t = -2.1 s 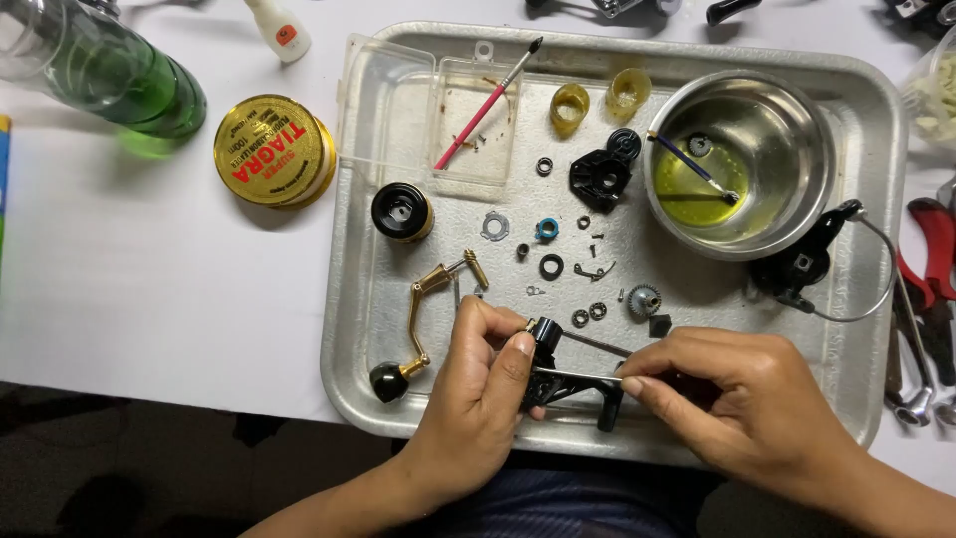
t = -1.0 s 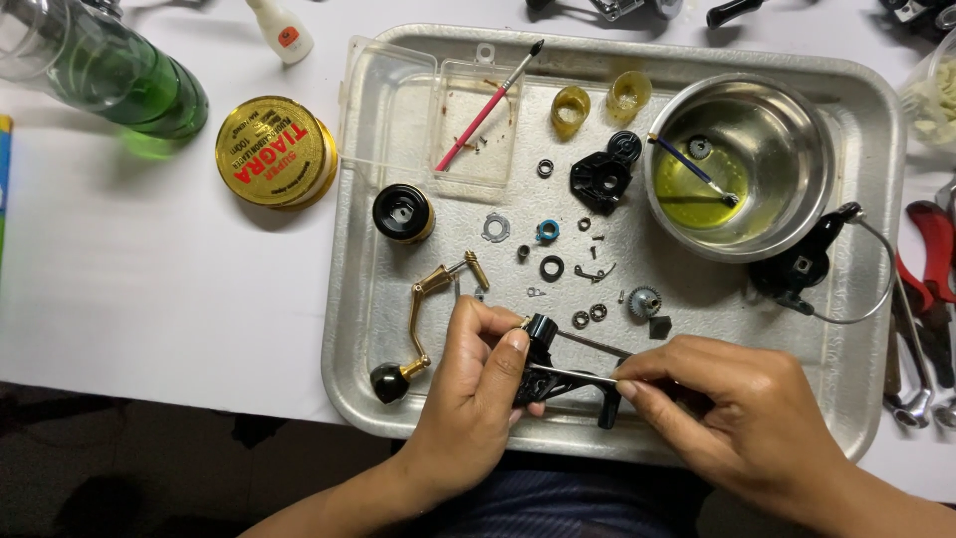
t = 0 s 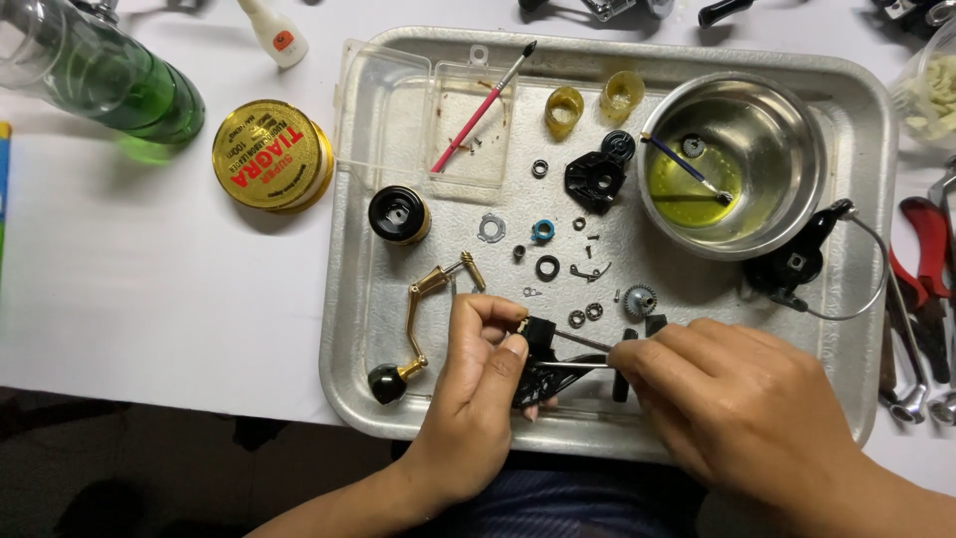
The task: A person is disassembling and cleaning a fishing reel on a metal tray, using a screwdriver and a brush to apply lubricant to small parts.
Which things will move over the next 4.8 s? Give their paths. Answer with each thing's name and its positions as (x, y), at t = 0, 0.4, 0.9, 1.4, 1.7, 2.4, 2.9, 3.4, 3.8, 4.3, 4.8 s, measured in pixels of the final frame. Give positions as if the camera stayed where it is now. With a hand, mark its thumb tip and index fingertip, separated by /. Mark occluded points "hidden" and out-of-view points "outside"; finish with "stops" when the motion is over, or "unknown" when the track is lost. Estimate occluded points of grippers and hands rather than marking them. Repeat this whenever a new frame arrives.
black reel body frame: (544, 374) (549, 365) (550, 368) (546, 371) (543, 370) (543, 368) (553, 351) (546, 341) (542, 338) (538, 336) (535, 371)
pink-handled screwdriver: (595, 365) (570, 361) (572, 361) (575, 361) (568, 360) (571, 357) (585, 364) (585, 374) (581, 369) (577, 366) (568, 388)
left hand: (517, 339)/(520, 320) (549, 318)/(519, 314) (550, 319)/(525, 319) (531, 318)/(528, 324) (526, 314)/(525, 324) (525, 314)/(525, 321) (521, 332)/(512, 333) (512, 358)/(505, 353) (504, 347)/(496, 349) (498, 347)/(482, 343) (502, 332)/(518, 352)
right hand: (641, 375)/(627, 361) (611, 350)/(587, 354) (609, 351)/(591, 353) (615, 355)/(595, 357) (602, 360)/(590, 350) (614, 357)/(590, 347) (643, 366)/(616, 361) (645, 391)/(610, 369) (653, 382)/(601, 364) (644, 387)/(598, 351) (628, 396)/(601, 376)

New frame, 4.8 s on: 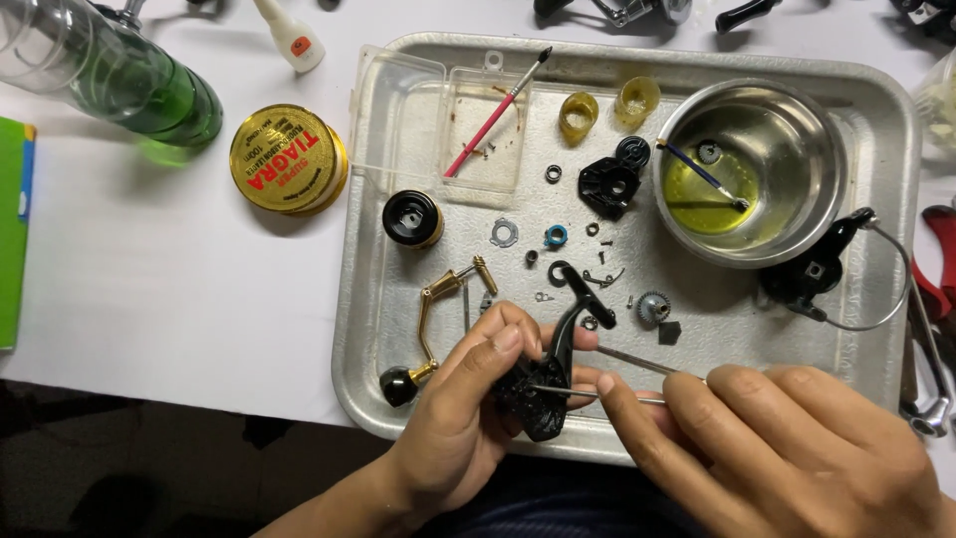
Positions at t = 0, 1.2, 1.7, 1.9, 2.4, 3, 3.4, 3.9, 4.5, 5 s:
black reel body frame: (550, 374) (401, 327) (412, 335) (414, 338) (494, 356) (523, 359) (525, 363) (525, 365) (527, 366) (529, 372)
pink-handled screwdriver: (589, 393) (549, 393) stops
brass pinion gear shaft: (485, 275) (485, 275) (501, 304) (509, 319) (535, 368) (516, 375) (519, 376) (517, 375) (517, 380) (522, 383)
left hand: (517, 334)/(533, 354) (350, 332)/(380, 279) (363, 331)/(406, 288) (363, 331)/(406, 291) (454, 323)/(489, 298) (496, 323)/(526, 296) (501, 329)/(530, 303) (505, 328)/(534, 307) (509, 327)/(534, 306) (515, 334)/(539, 309)
right hand: (647, 401)/(618, 381) (596, 363)/(593, 346) (493, 275)/(485, 272) (508, 275)/(497, 271) (578, 375)/(541, 380) (535, 385)/(538, 383) (542, 390)/(546, 384) (547, 395)/(536, 378) (541, 398)/(536, 378) (542, 403)/(541, 392)

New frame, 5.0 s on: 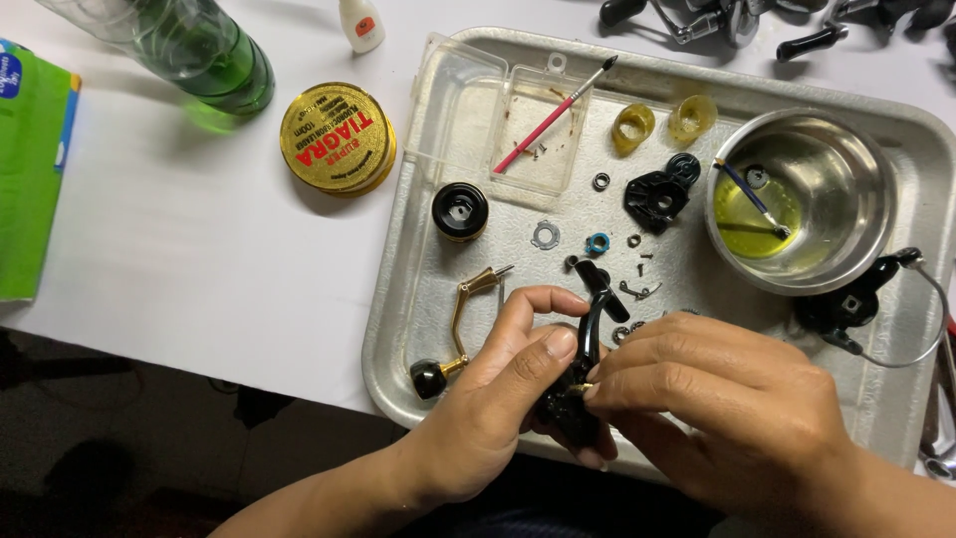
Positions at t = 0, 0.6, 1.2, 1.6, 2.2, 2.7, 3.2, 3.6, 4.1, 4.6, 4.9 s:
black reel body frame: (574, 380) (569, 373) (517, 336) (514, 326) (564, 340) (555, 339) (556, 339) (549, 347) (568, 367) (586, 384) (588, 391)
brass pinion gear shaft: (580, 390) (598, 381) (624, 375) (594, 383) (612, 399) (610, 399) (615, 400) (654, 403) (736, 401) (749, 392) (732, 388)
left hand: (566, 340)/(584, 318) (557, 334)/(576, 314) (486, 320)/(540, 274) (480, 321)/(530, 263) (534, 336)/(576, 285) (530, 338)/(563, 286) (540, 342)/(564, 284) (534, 332)/(570, 293) (551, 376)/(590, 347) (570, 385)/(582, 370) (576, 378)/(582, 364)
right hand: (600, 412)/(595, 401) (626, 395)/(625, 386) (637, 398)/(644, 389) (614, 414)/(611, 399) (634, 430)/(619, 411) (628, 431)/(620, 411) (641, 438)/(630, 421) (677, 419)/(673, 409) (776, 414)/(764, 394) (783, 419)/(796, 404) (768, 415)/(782, 394)

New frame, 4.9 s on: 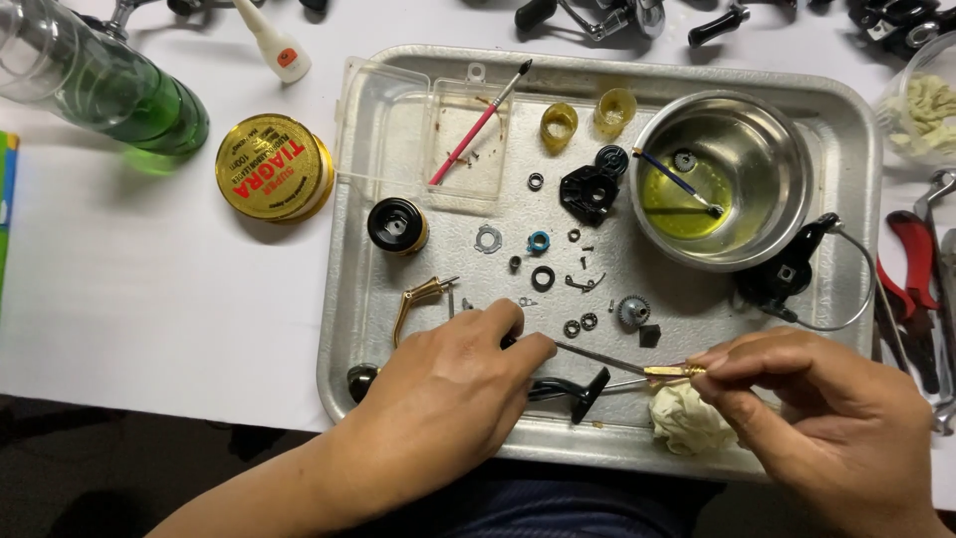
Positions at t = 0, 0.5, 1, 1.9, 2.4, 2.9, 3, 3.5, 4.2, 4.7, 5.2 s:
brass pinion gear shaft: (672, 371) (645, 346) (601, 292) (520, 296) (495, 299) (508, 304) stops
blue-handled small brush: (677, 181) (677, 181) (677, 181) (677, 181) (677, 181) (662, 167) (661, 167) (793, 128) (737, 176) (748, 176) (742, 190)
left hand: (522, 377)/(528, 363) (514, 321)/(512, 274) (437, 129)/(461, 100) (412, 143)/(429, 142) (433, 153)/(446, 152) (444, 148)/(469, 141) (447, 145)/(471, 143) (461, 149)/(482, 150) (487, 158)/(490, 169) (484, 167)/(496, 175) (681, 206)/(672, 195)
right hand: (706, 393)/(717, 371) (671, 357)/(661, 353) (600, 291)/(593, 281) (500, 281)/(518, 293) (477, 296)/(527, 301) (683, 185)/(700, 146) (676, 187)/(684, 157) (792, 141)/(807, 116) (728, 178)/(745, 167) (755, 170)/(768, 171) (758, 187)/(759, 178)

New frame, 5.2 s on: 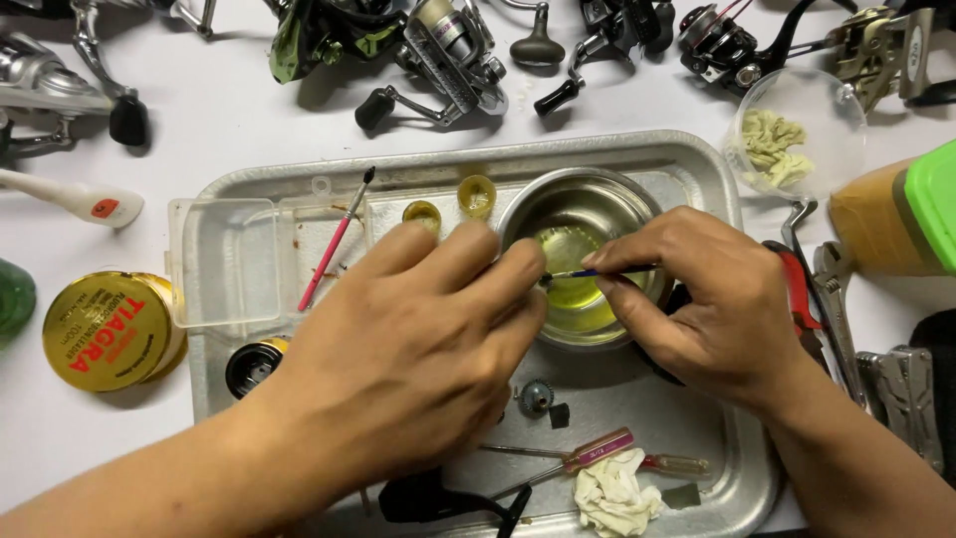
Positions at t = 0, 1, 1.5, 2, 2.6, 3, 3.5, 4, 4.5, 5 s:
blue-handled small brush: (595, 272) (596, 278) (604, 276) (588, 281) (598, 284) (633, 278) (651, 278) (642, 281) (634, 269) (626, 279)
small silver round gear: (532, 265) (547, 290) (553, 286) (544, 292) (547, 291) (553, 287) (560, 283) (567, 279) hidden hidden
left hand: (513, 333)/(506, 317) (541, 359)/(517, 298) (542, 354)/(516, 301) (540, 356)/(519, 298) (543, 365)/(522, 303) (561, 259)/(541, 271) (567, 257)/(561, 268) (539, 256)/(533, 268) (557, 258)/(542, 269) (549, 258)/(541, 274)
right hand: (605, 273)/(602, 266) (607, 281)/(605, 271) (616, 282)/(615, 276) (601, 283)/(600, 279) (611, 287)/(611, 278) (647, 273)/(637, 267) (653, 276)/(646, 264) (641, 282)/(634, 269) (637, 267)/(636, 263) (632, 278)/(626, 272)

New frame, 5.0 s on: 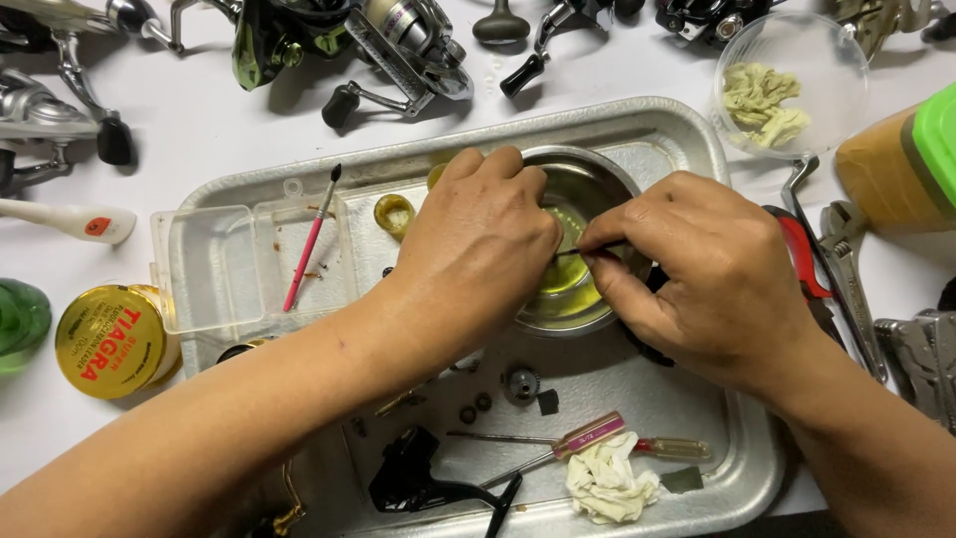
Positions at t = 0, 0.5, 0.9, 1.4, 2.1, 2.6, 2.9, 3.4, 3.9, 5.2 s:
blue-handled small brush: (586, 250) (583, 256) (586, 242) (596, 251) (587, 255) (577, 261) (586, 251) (615, 232) (627, 239) (619, 233)
left hand: (526, 236)/(520, 252) (527, 234)/(521, 248) (528, 237)/(520, 251) (527, 236)/(519, 252) (526, 237)/(522, 251) (529, 238)/(523, 254) (524, 236)/(526, 253) (531, 240)/(525, 254) (538, 245)/(536, 253) (566, 240)/(565, 237)
right hand: (600, 248)/(592, 242) (597, 260)/(585, 248) (601, 242)/(589, 236) (614, 250)/(597, 242) (604, 249)/(589, 238) (589, 261)/(578, 249) (605, 250)/(590, 238) (628, 231)/(618, 225) (630, 239)/(645, 233) (594, 245)/(595, 224)

